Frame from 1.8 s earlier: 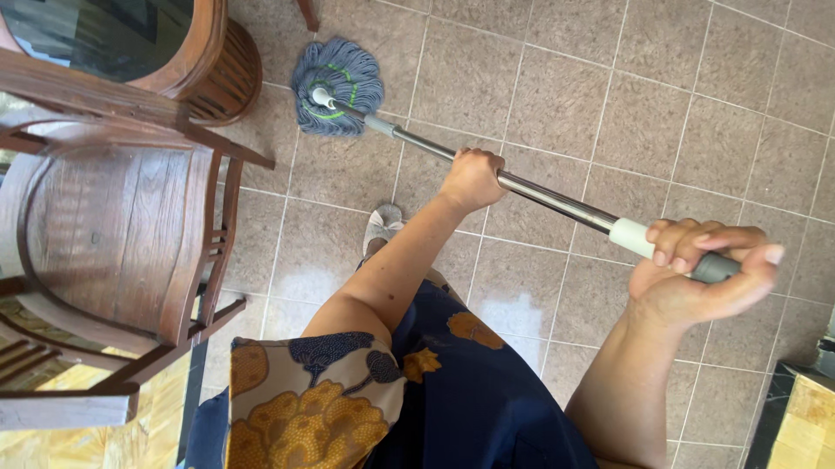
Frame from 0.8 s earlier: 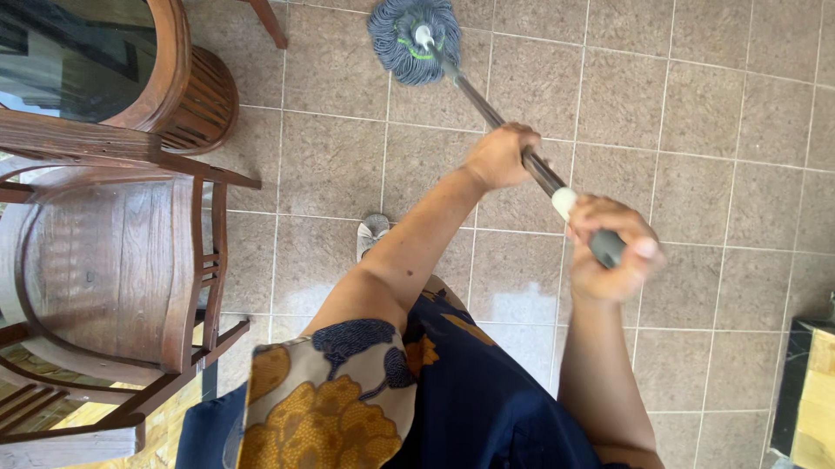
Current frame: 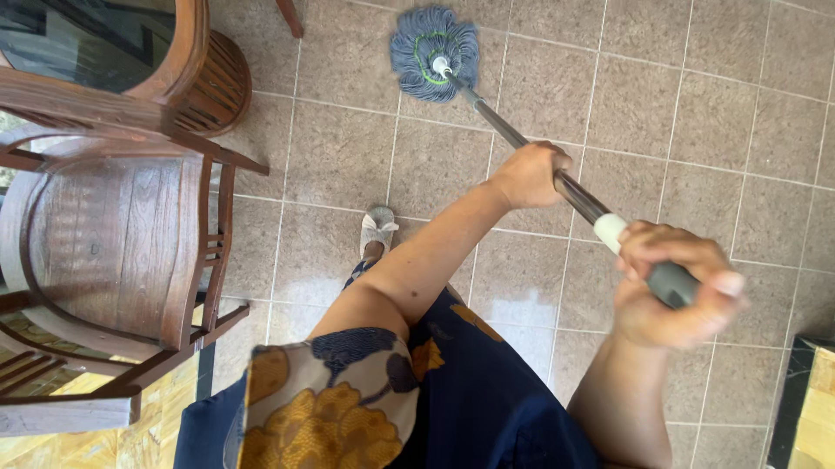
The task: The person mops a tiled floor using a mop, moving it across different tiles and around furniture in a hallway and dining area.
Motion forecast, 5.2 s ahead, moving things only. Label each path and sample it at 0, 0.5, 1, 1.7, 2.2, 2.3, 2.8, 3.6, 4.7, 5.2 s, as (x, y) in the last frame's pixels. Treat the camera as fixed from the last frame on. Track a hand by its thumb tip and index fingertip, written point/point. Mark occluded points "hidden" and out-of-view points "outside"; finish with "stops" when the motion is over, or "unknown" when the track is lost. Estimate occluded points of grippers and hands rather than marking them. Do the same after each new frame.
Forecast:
blue-grey string mop with metal handle: (509, 133) (526, 101) (527, 144) (584, 174) (623, 168) (619, 184) (533, 183) (618, 197) (499, 169) (491, 157)
left hand: (562, 185)/(554, 180) (575, 153)/(568, 151) (581, 196)/(569, 193) (635, 229)/(620, 228) (675, 213)/(665, 209) (684, 226)/(676, 216) (599, 201)/(581, 197) (678, 233)/(671, 230) (541, 171)/(541, 166) (530, 147)/(510, 158)
right hand: (728, 285)/(653, 256) (703, 238)/(640, 214) (757, 305)/(677, 269) outside/(758, 355) outside outside outside outside outside/(808, 235) outside/(771, 217)

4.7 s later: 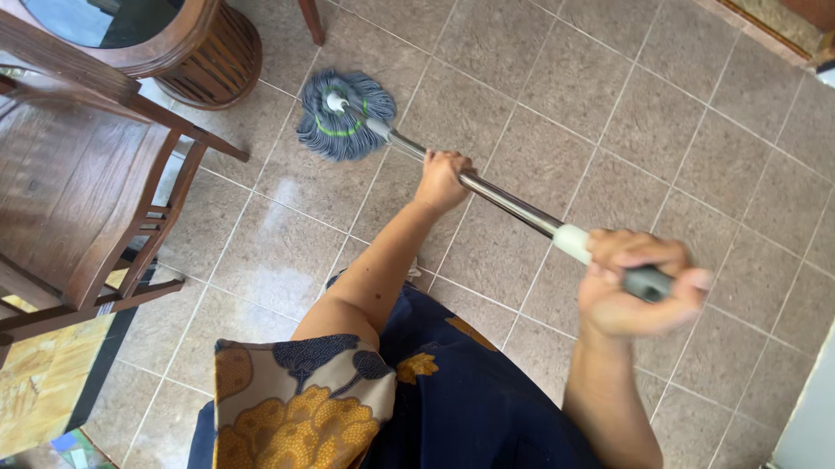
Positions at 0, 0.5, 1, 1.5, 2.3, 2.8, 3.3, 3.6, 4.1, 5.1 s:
blue-grey string mop with metal handle: (412, 149) (401, 130) (454, 127) (536, 133) (467, 157) (585, 191) (555, 200) (474, 149) (399, 92) (397, 40)
left hand: (474, 181)/(475, 176) (465, 152)/(446, 157) (529, 159)/(514, 167) (575, 187)/(567, 181) (520, 204)/(513, 202) (593, 249)/(594, 242) (604, 256)/(601, 249) (531, 192)/(525, 183) (443, 134)/(433, 137) (435, 86)/(421, 88)
right hand: (713, 282)/(628, 270) (662, 227)/(594, 238) (816, 274)/(715, 265) (748, 352)/(675, 303) (773, 370)/(686, 344) (703, 425)/(657, 375) outside/(798, 429) (800, 311)/(706, 289) (618, 176)/(555, 202) (534, 82)/(502, 117)

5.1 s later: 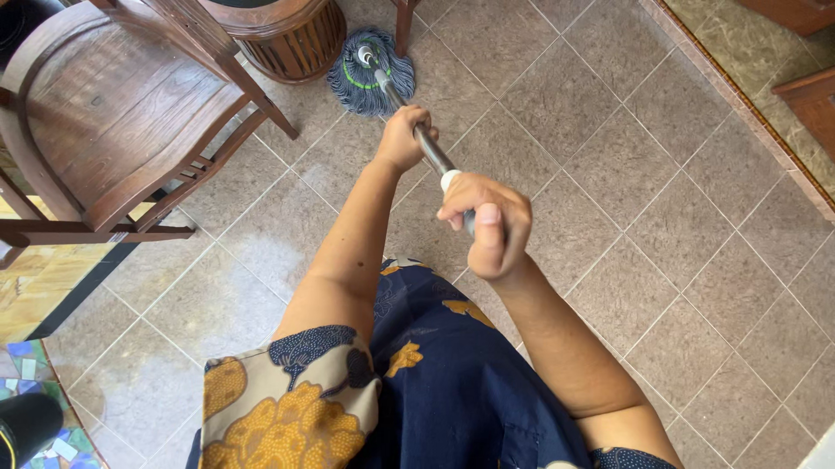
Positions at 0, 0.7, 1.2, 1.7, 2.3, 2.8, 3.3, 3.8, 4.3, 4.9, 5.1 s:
blue-grey string mop with metal handle: (395, 99) (405, 135) (539, 193) (524, 209) (506, 152) (577, 158) (496, 132) (549, 220) (603, 278) (590, 307) (567, 310)
left hand: (435, 136)/(422, 134) (455, 166)/(447, 162) (568, 231)/(559, 224) (581, 262)/(567, 255) (550, 214)/(542, 208) (584, 237)/(583, 232) (529, 198)/(527, 197) (568, 279)/(562, 273) (606, 333)/(597, 318) (602, 346)/(596, 342) (569, 349)/(563, 337)
right hand: (479, 208)/(451, 221) (551, 252)/(499, 259) (684, 389)/(619, 361) outside/(739, 444) (761, 411)/(679, 370) (643, 362)/(630, 346) (713, 335)/(667, 319) outside (659, 457)/(636, 431) outside outside

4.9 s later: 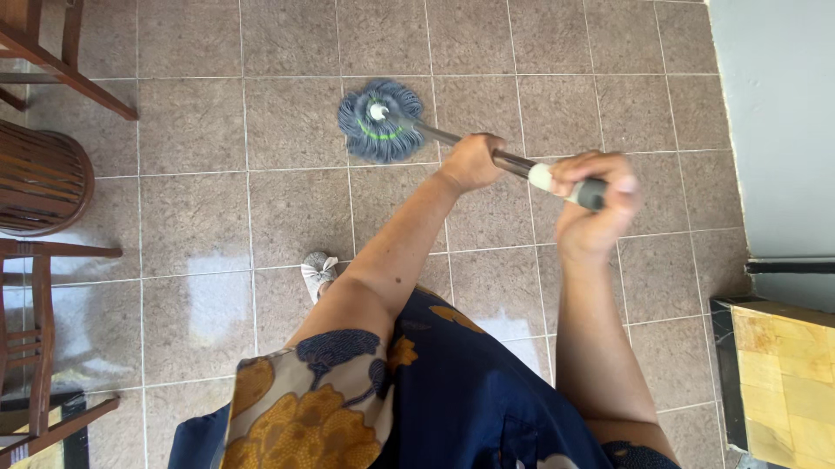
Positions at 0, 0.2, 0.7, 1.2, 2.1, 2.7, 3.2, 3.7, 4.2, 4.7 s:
blue-grey string mop with metal handle: (446, 138) (431, 155) (409, 129) (382, 128) (354, 71) (348, 67) (437, 109) (436, 132) (354, 141) (436, 133)
left hand: (506, 162)/(501, 164) (490, 187)/(478, 185) (463, 159)/(448, 156) (450, 171)/(438, 170) (425, 126)/(413, 124) (419, 114)/(406, 115) (518, 152)/(500, 153) (512, 159)/(503, 163) (431, 159)/(425, 164) (501, 166)/(494, 168)
right hand: (636, 185)/(583, 184) (592, 213)/(546, 219) (524, 185)/(487, 201) (515, 189)/(473, 201) (452, 115)/(424, 143) (437, 115)/(416, 141) (628, 161)/(571, 190) (760, 160)/(665, 184) (593, 148)/(547, 177) (632, 221)/(597, 220)

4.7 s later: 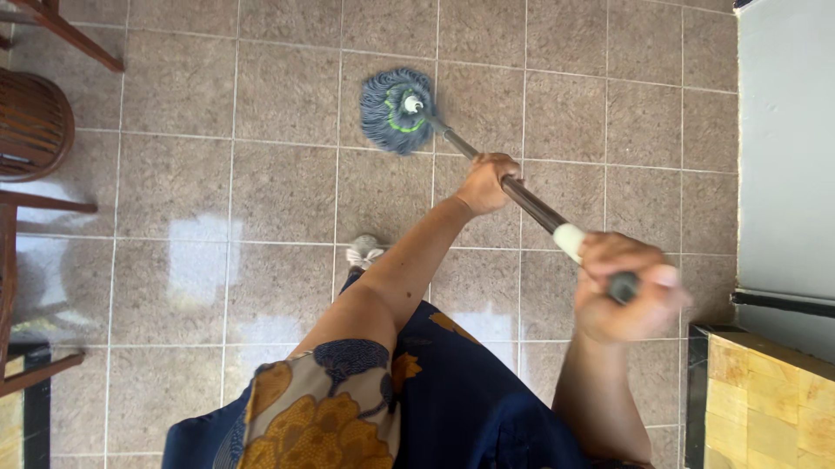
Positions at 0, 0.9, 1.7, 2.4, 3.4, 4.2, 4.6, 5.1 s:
blue-grey string mop with metal handle: (465, 149) (510, 113) (516, 99) (457, 165) (530, 171) (501, 159) (554, 118) (556, 147)
left hand: (522, 186)/(515, 186) (558, 163)/(544, 162) (562, 145)/(547, 143) (511, 182)/(505, 184) (591, 202)/(579, 212) (557, 186)/(547, 192) (579, 165)/(570, 157) (609, 202)/(587, 205)
right hand: (660, 280)/(622, 269) (630, 182)/(586, 188) (778, 193)/(698, 202) (744, 171)/(702, 188) outside/(796, 277) outside/(777, 263) (697, 214)/(642, 217) outside/(746, 267)

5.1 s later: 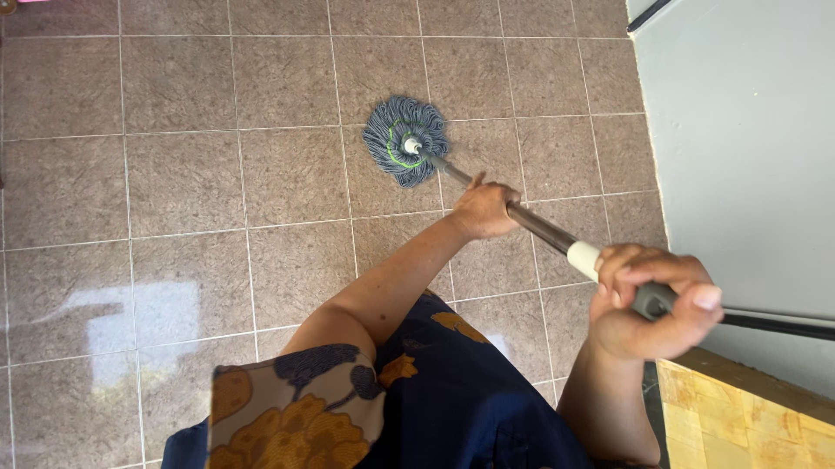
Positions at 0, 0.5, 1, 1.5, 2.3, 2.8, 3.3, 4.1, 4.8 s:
blue-grey string mop with metal handle: (459, 176) (468, 165) (450, 135) (462, 160) (463, 135) (470, 171) (473, 188) (482, 163) (499, 171)
left hand: (529, 216)/(512, 221) (519, 210)/(509, 210) (498, 164)/(484, 165) (519, 193)/(501, 196) (512, 169)/(503, 167) (530, 211)/(515, 212) (520, 232)/(503, 231) (539, 213)/(517, 208) (546, 221)/(527, 219)
right hand: (699, 294)/(623, 279) (670, 278)/(612, 271) (552, 231)/(519, 213) (611, 261)/(566, 249) (559, 195)/(526, 199) (595, 258)/(572, 239) (546, 274)/(550, 292) (576, 223)/(569, 248) (662, 323)/(586, 275)

